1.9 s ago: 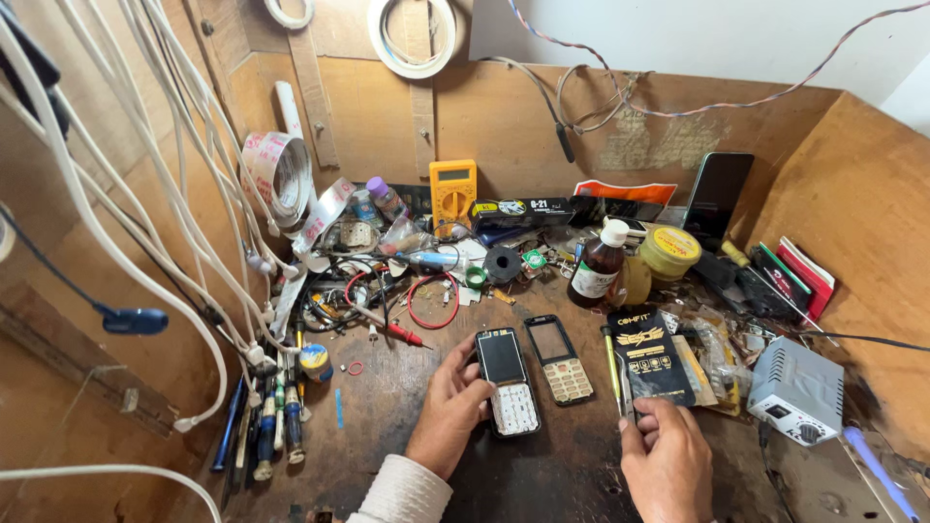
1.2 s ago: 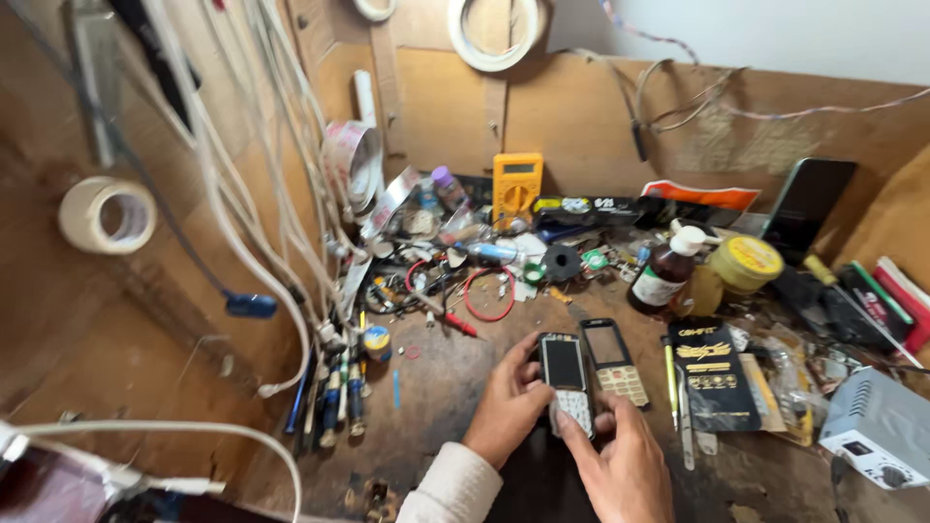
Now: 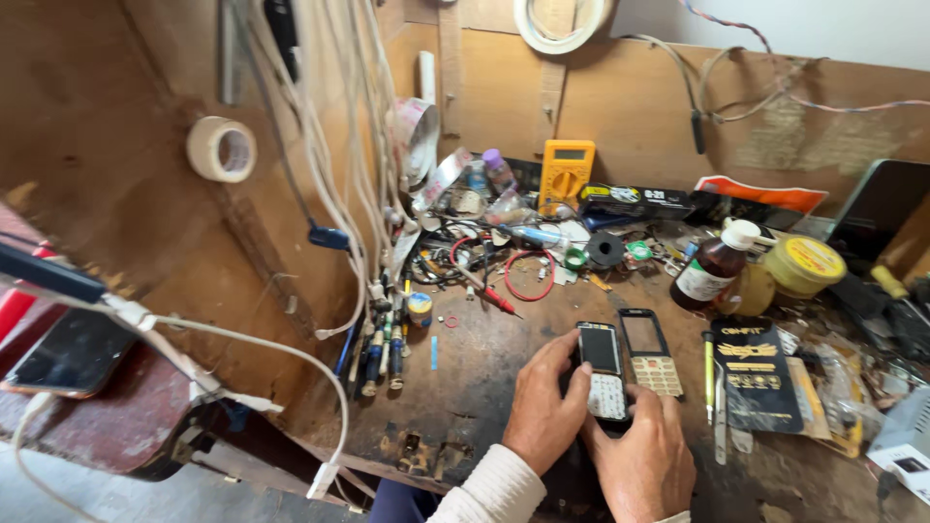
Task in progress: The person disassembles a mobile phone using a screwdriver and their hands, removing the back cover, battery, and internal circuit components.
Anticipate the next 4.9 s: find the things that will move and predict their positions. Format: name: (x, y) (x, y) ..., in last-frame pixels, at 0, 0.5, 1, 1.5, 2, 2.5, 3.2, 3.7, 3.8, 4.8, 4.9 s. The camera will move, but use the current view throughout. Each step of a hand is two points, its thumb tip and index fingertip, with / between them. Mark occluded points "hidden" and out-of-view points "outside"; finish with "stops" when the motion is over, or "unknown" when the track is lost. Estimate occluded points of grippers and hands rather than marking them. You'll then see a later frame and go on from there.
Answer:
left hand: (583, 367)/(576, 331) (585, 379)/(584, 333) (584, 381)/(586, 344) (582, 387)/(585, 359) (587, 402)/(588, 366) (610, 398)/(605, 322) (605, 386)/(603, 324) (602, 381)/(612, 314) (601, 383)/(611, 314) (614, 400)/(582, 338) (605, 399)/(580, 334)
right hand: (583, 415)/(626, 394) (593, 414)/(633, 388) (595, 421)/(630, 382) (595, 429)/(634, 389) (597, 442)/(630, 398) (582, 437)/(626, 399) (571, 424)/(631, 402) (573, 422)/(627, 386) (575, 422)/(626, 388) (581, 431)/(623, 399) (584, 434)/(618, 400)

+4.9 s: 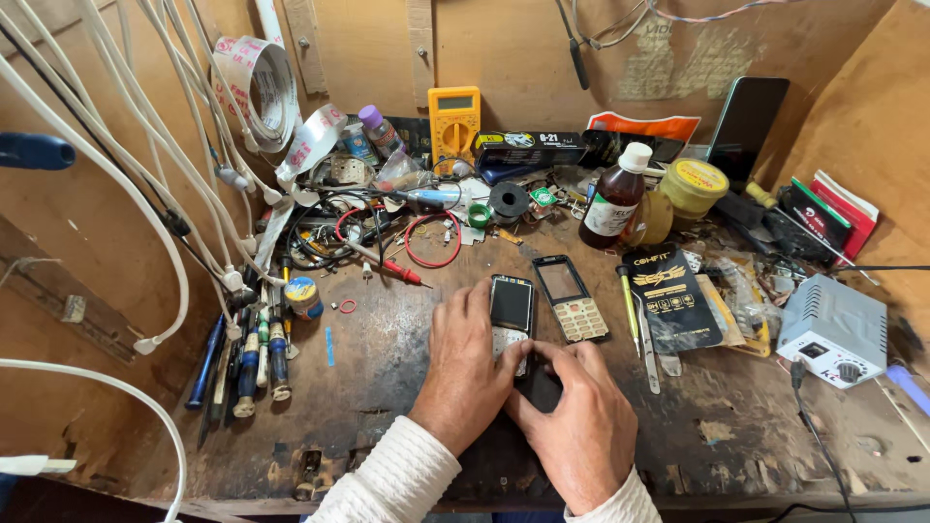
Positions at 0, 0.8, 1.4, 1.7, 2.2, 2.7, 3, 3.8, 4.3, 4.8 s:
phone circuit board with screen and white keypad: (510, 320) (509, 322) (513, 305) (502, 277) (485, 303) (492, 314) (490, 317) (509, 306) stops
black phone rear housing: (513, 324) (511, 327) (518, 310) (507, 277) (491, 307) (495, 320) (493, 322) (512, 311) stops
metal tweezers: (648, 350) (648, 350) (648, 350) (644, 339) (638, 323) (642, 317) (626, 315) (567, 332) stops
left hand: (523, 345)/(485, 280) (530, 359)/(484, 286) (513, 334)/(487, 272) (500, 295)/(491, 273) (473, 289)/(503, 287) (522, 317)/(486, 285) (522, 317)/(492, 288) (503, 323)/(490, 277) stops
right hand: (506, 388)/(536, 343) (576, 342)/(585, 322) (571, 366)/(584, 340) (650, 326)/(657, 315) (643, 343)/(659, 330) (647, 334)/(663, 339) (624, 342)/(637, 306) (571, 339)/(575, 324) (570, 342)/(571, 327) (567, 340)/(565, 327)

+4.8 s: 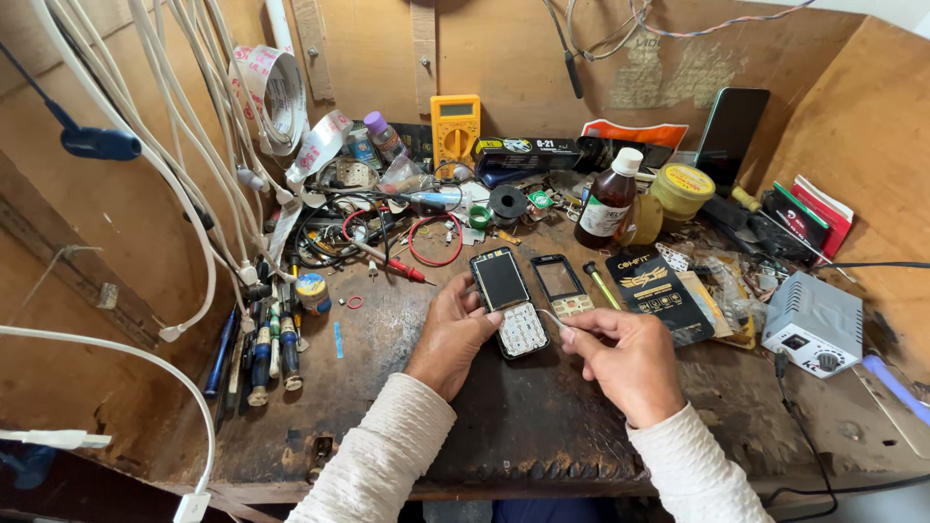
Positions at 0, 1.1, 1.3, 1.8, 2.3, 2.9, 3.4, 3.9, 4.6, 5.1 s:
phone circuit board with screen and white keypad: (509, 302) (500, 295) (497, 293) (473, 296) (474, 303) (474, 308) (479, 312) (490, 320) stops
black phone rear housing: (511, 307) (514, 295) (515, 294) (510, 299) (534, 300) (587, 288) (579, 285) (566, 274) stops
metal tweezers: (561, 324) (544, 322) (546, 325) (560, 300) (562, 287) (618, 278) (595, 282) (545, 271) hidden hidden
left hand: (498, 317)/(490, 270) (537, 326)/(485, 256) (533, 324)/(503, 262) (469, 294)/(500, 272) (462, 270)/(498, 272) (452, 272)/(488, 272) (455, 279)/(492, 276) (470, 285)/(506, 282) (479, 290)/(516, 298) (477, 288)/(521, 294)
right hand: (564, 332)/(562, 321) (554, 335)/(543, 332) (555, 336)/(546, 331) (553, 308)/(553, 325) (556, 295)/(559, 316) (606, 284)/(616, 302) (603, 292)/(611, 283) (533, 278)/(527, 263) (502, 276)/(497, 269) (523, 251)/(513, 245)

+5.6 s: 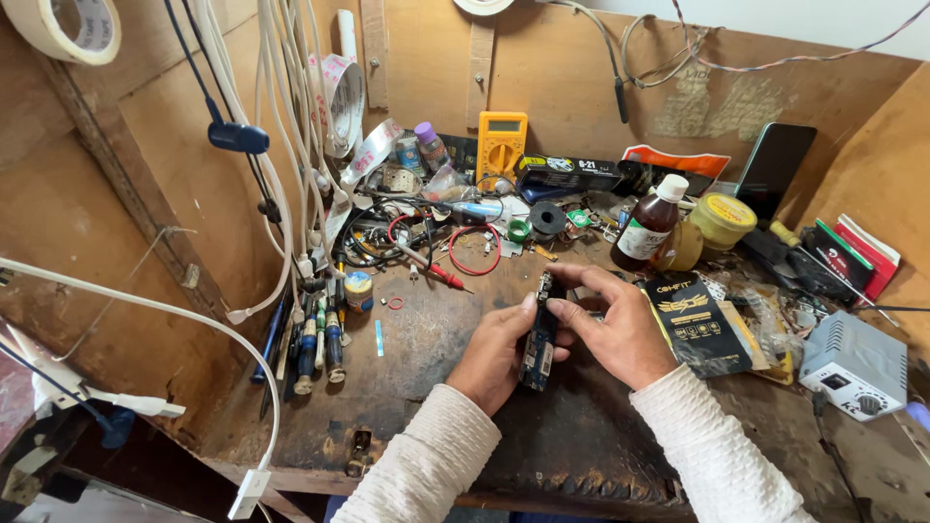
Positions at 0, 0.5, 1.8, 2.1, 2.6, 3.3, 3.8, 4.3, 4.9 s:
phone circuit board with screen and white keypad: (541, 333) (549, 323) (545, 319) (544, 315) (553, 322) (530, 310) (525, 319) stops
metal tweezers: hidden hidden hidden hidden hidden hidden hidden (601, 344) (571, 326)
left hand: (530, 297)/(559, 314) (567, 321)/(562, 287) (566, 314)/(546, 290) (572, 311)/(539, 276) (532, 340)/(548, 252) (523, 287)/(507, 288) (525, 298)/(508, 284) (538, 295)/(495, 274) (545, 294)/(490, 274)
right hand: (555, 308)/(551, 270) (581, 294)/(574, 277) (557, 286)/(553, 277) (608, 313)/(601, 306) (574, 329)/(577, 300) (569, 333)/(574, 314) (564, 350)/(573, 322) (585, 340)/(583, 326) (581, 346)/(587, 334)

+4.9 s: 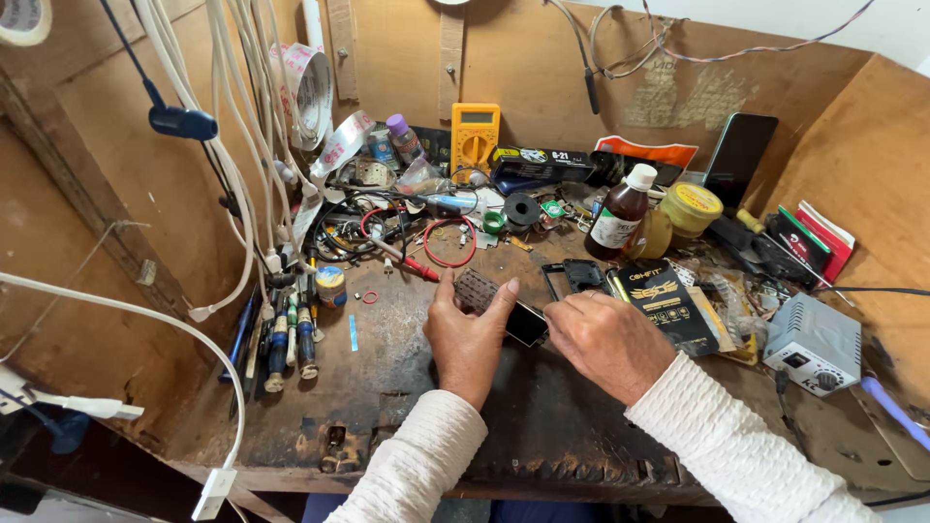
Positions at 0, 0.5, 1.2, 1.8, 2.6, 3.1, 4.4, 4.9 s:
phone circuit board with screen and white keypad: (501, 308) (501, 310) (497, 309) (496, 308) (496, 311) (503, 309) (478, 286) (479, 287)
metal tweezers: (541, 314) (536, 316) (525, 310) (522, 310) (524, 314) (647, 329) hidden (618, 303)
yellow-green screwdriver: (619, 288) (619, 288) (619, 288) (619, 288) (619, 288) (619, 288) (600, 284) (573, 300)
left hand: (515, 282)/(461, 265) (513, 287)/(453, 262) (514, 284)/(454, 260) (514, 288)/(453, 264) (513, 290)/(451, 262) (512, 287)/(483, 283) (485, 256)/(439, 260) (476, 254)/(456, 267)
right hand: (551, 333)/(557, 320) (547, 328)/(554, 318) (545, 331)/(546, 316) (547, 323)/(554, 328) (535, 321)/(540, 314) (633, 295)/(640, 299) (581, 286)/(576, 281) (553, 308)/(540, 317)

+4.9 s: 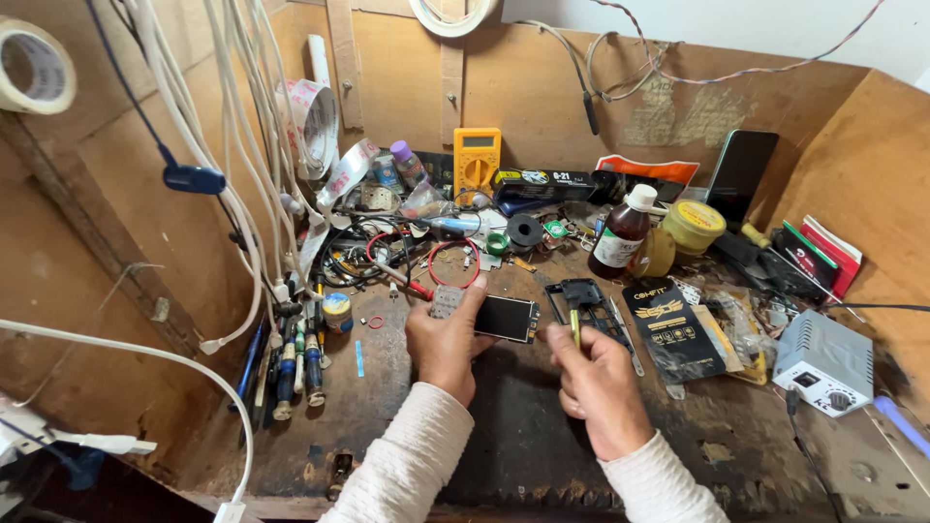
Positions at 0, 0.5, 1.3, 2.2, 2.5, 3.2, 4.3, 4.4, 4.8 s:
phone circuit board with screen and white keypad: (484, 312) (495, 324) (490, 333) (489, 335) (490, 335) (500, 342) (491, 318) stops
yellow-green screwdriver: (575, 327) (586, 326) (565, 313) (561, 316) (564, 316) (579, 327) (601, 332) (619, 317) (604, 318)
left hand: (479, 281)/(461, 293) (470, 320)/(425, 298) (500, 362)/(474, 310) (503, 362)/(473, 314) (504, 363)/(473, 314) (516, 377)/(476, 290) (493, 300)/(480, 304) stops
right hand: (557, 333)/(545, 342) (545, 332)/(549, 336) (553, 314)/(533, 330) (550, 320)/(536, 334) (552, 320)/(537, 335) (548, 335)/(552, 336) (561, 339)/(567, 321) (595, 319)/(572, 318) (607, 311)/(576, 315)

